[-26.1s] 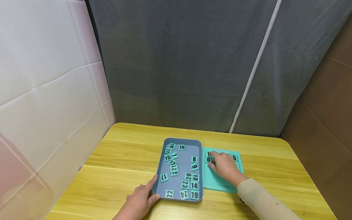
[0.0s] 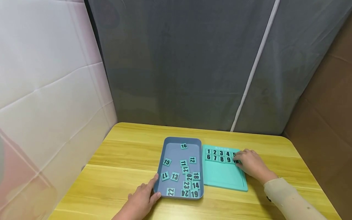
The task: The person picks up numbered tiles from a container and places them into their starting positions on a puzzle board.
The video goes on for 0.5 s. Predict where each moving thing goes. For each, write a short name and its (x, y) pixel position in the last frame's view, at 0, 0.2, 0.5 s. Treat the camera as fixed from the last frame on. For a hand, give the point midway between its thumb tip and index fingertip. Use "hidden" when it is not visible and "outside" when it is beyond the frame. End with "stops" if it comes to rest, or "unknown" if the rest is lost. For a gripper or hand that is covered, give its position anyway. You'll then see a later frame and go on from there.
right hand: (226, 162) (223, 160) (193, 160)

